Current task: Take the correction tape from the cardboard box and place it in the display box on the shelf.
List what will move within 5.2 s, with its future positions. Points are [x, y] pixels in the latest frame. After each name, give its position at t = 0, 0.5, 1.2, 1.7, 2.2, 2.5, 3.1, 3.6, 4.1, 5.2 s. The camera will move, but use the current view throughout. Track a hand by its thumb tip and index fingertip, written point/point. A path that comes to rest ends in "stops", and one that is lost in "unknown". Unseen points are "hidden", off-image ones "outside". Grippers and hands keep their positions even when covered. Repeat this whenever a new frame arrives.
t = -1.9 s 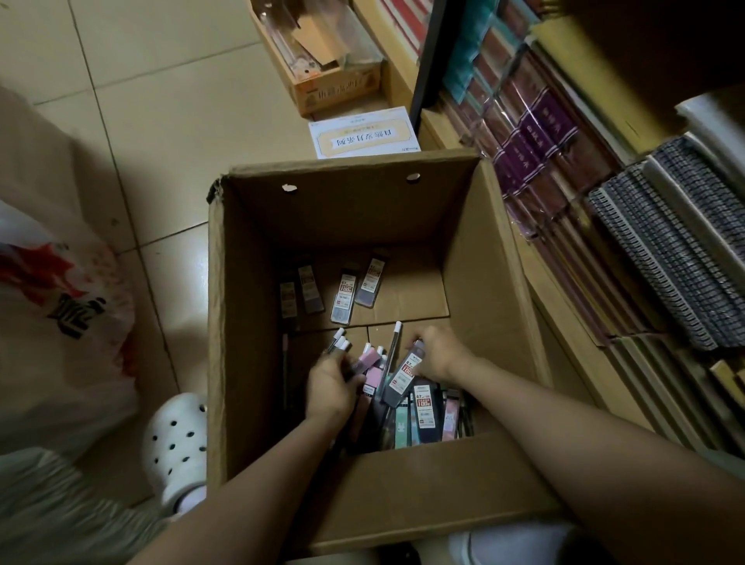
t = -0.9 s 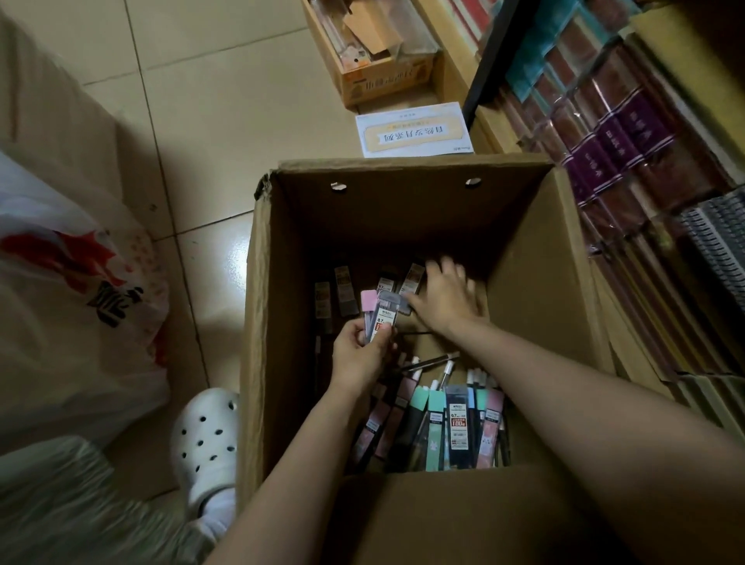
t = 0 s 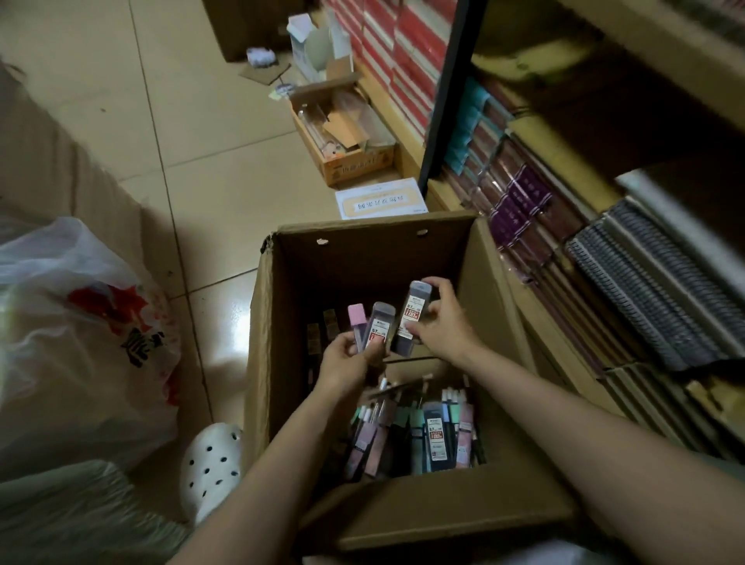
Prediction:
pink lead refill case: [359, 326] [496, 181] outside outside outside [641, 1] [636, 27] [667, 12] [656, 17] outside
grey labelled lead refill case: [377, 330] [523, 201] outside outside outside outside outside stops
grey labelled lead refill case: [411, 316] [562, 201] outside outside outside outside outside outside outside outside
left hand: [378, 340]/[375, 335] [527, 207]/[514, 192] outside outside outside [687, 16]/outside [682, 45]/[674, 25] [708, 27]/[705, 9] [693, 33]/[694, 14] outside
right hand: [407, 327]/[421, 285] [564, 202]/[602, 137] outside outside outside outside outside outside outside outside

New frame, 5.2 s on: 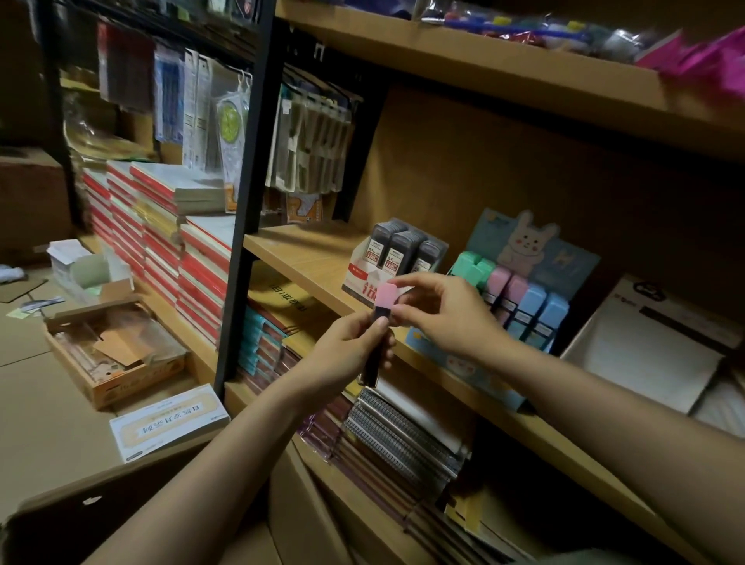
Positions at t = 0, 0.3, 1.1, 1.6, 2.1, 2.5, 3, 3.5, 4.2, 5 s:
pink lead refill case: [378, 326] [430, 322] [506, 305] [503, 308] [495, 322] hidden hidden hidden hidden hidden
left hand: [386, 320]/[402, 324] [434, 333]/[449, 315] [432, 371]/[434, 321] [428, 368]/[432, 322] [427, 370]/[432, 322] [423, 378]/[431, 326] outside outside outside outside
right hand: [393, 307]/[387, 283] [430, 305]/[440, 308] [511, 282]/[508, 267] [508, 291]/[515, 272] [481, 283]/[476, 259] [464, 285]/[463, 244] outside/[254, 561] outside outside outside

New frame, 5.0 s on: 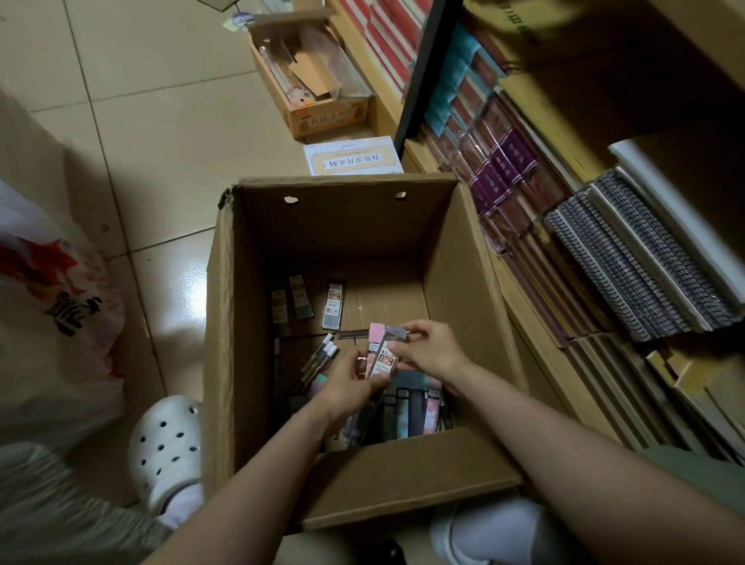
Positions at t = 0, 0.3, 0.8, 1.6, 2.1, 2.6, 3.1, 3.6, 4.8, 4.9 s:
grey labelled lead refill case: [385, 359] [369, 351] [358, 357] [360, 376] [364, 376] [336, 360] [347, 359] [323, 360] [602, 174] [681, 161]
pink lead refill case: [374, 347] [356, 344] [346, 350] [347, 368] [353, 367] [322, 354] hidden hidden hidden hidden
pink lead refill case: [432, 411] [418, 404] [398, 393] [390, 398] [379, 401] [375, 371] [362, 347] [338, 346] [665, 185] outside
blue lead refill case: hidden [416, 401] [410, 388] [398, 394] [396, 414] [392, 390] [376, 379] [385, 406] [679, 238] outside
blue lead refill case: [403, 415] [403, 415] [403, 415] [403, 415] [403, 415] [403, 415] [403, 415] [370, 396] outside outside
left hand: [386, 371]/[380, 354] [370, 366]/[365, 351] [361, 371]/[354, 355] [362, 394]/[354, 377] [366, 395]/[358, 376] [345, 373]/[332, 355] [366, 374]/[354, 357] [345, 371]/[325, 355] [556, 226]/[573, 223] [640, 208]/[646, 204]
right hand: [389, 346]/[395, 334] [410, 404]/[425, 363] [392, 404]/[405, 366] [384, 408]/[394, 374] [375, 413]/[386, 397] [369, 376]/[378, 368] [361, 359]/[368, 352] [370, 408]/[362, 370] [623, 187]/[634, 190] [696, 171]/[696, 177]

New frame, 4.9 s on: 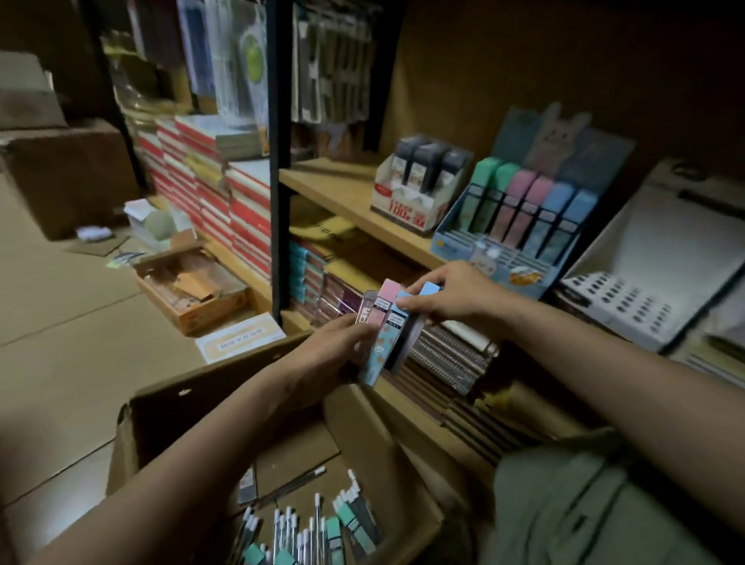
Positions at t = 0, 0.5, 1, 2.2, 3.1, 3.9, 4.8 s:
grey labelled lead refill case: [364, 312] [400, 279] [403, 240] [419, 241] [442, 241] [434, 250] [441, 249]
pink lead refill case: hidden hidden hidden hidden hidden [435, 239] [446, 225]
pink lead refill case: [380, 309] [414, 274] [417, 234] [434, 236] [461, 229] [449, 245] [459, 237]
blue lead refill case: [413, 325] [454, 287] [497, 207] [539, 217] [528, 199] stops
blue lead refill case: [385, 339] [422, 308] [430, 261] [445, 263] [466, 268] [573, 225] hidden
left hand: [383, 326]/[390, 322] [420, 300]/[419, 286] [427, 256]/[426, 252] [443, 255]/[437, 251] [461, 259]/[460, 242] [452, 269]/[454, 256] [460, 263]/[463, 240]
right hand: [395, 305]/[402, 305] [430, 269]/[439, 272] [517, 216]/[512, 210] [549, 214]/[553, 195] [472, 232]/[483, 200] [579, 205]/[590, 190] [486, 214]/[493, 193]

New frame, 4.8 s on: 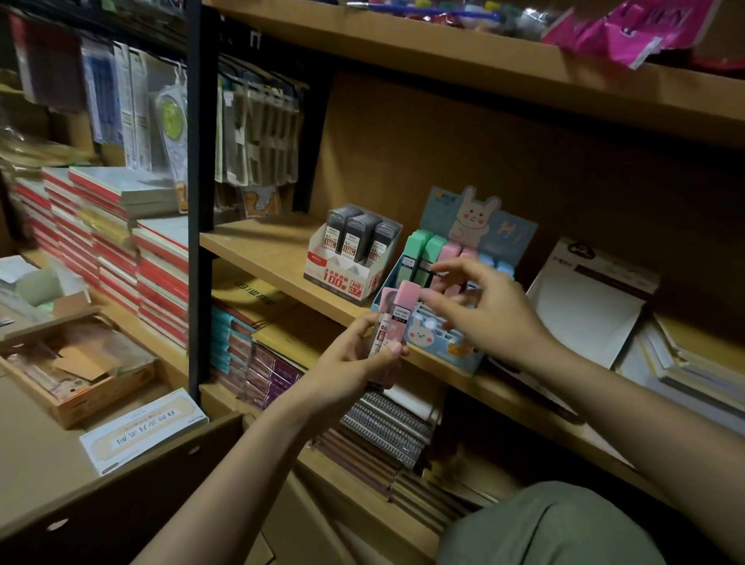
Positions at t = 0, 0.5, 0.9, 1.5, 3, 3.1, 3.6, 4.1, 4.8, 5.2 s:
grey labelled lead refill case: [382, 330] [364, 331] [371, 327] [366, 322] [353, 317] [353, 317] [352, 319] [365, 301] [382, 227] [373, 252]
pink lead refill case: [385, 305] [354, 304] [359, 301] [355, 298] [456, 279] [457, 280] [454, 286] [451, 287] stops
pink lead refill case: [399, 317] [416, 298] [446, 275] [436, 279] stops
left hand: [403, 346]/[402, 317] [363, 321]/[379, 321] [366, 318]/[379, 315] [370, 328]/[375, 314] [354, 320]/[364, 314] [354, 319]/[364, 313] [354, 321]/[364, 314] [366, 311]/[368, 295] [362, 305]/[359, 253] [358, 304]/[355, 248]
right hand: [423, 294]/[428, 271] [432, 285]/[438, 265] [454, 258]/[459, 244] [441, 264]/[448, 257] [457, 263]/[457, 244] [457, 266]/[457, 246] [453, 275]/[466, 258] [380, 267]/[380, 244] [391, 200]/[392, 189] [375, 231]/[380, 222]

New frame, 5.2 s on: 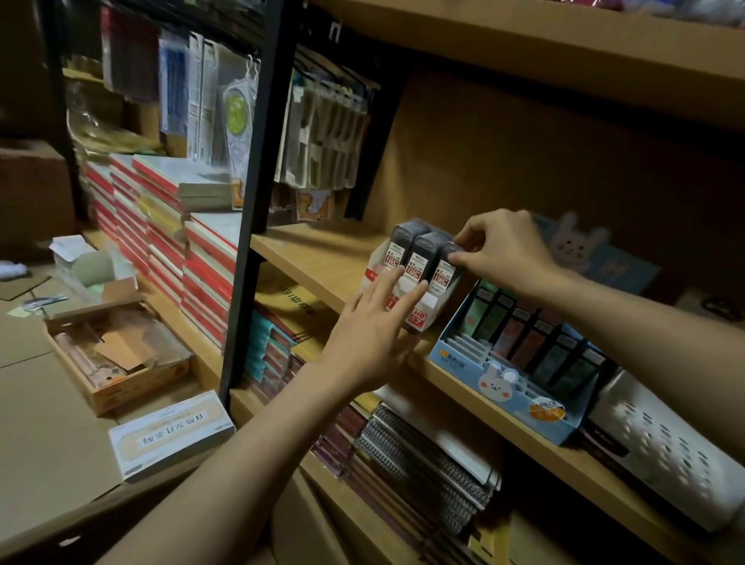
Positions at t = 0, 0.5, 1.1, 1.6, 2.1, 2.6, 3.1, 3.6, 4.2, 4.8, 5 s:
grey labelled lead refill case: hidden hidden outside outside outside outside outside outside [275, 533] [444, 333] [489, 242]
grey labelled lead refill case: hidden hidden outside outside outside outside outside outside [235, 530] [375, 396] [373, 357]
grey labelled lead refill case: hidden hidden outside outside outside outside outside outside [205, 510] [335, 388] [340, 358]
left hand: [420, 337]/[424, 272] [387, 374]/[402, 318] outside outside outside outside outside outside [225, 556]/[232, 527] [370, 411]/[373, 392] [375, 371]/[373, 352]
right hand: [447, 254]/[453, 244] [428, 260]/[424, 244] outside outside outside outside/[236, 557] outside outside [263, 550]/[275, 485] [442, 323]/[459, 275] [486, 231]/[509, 185]

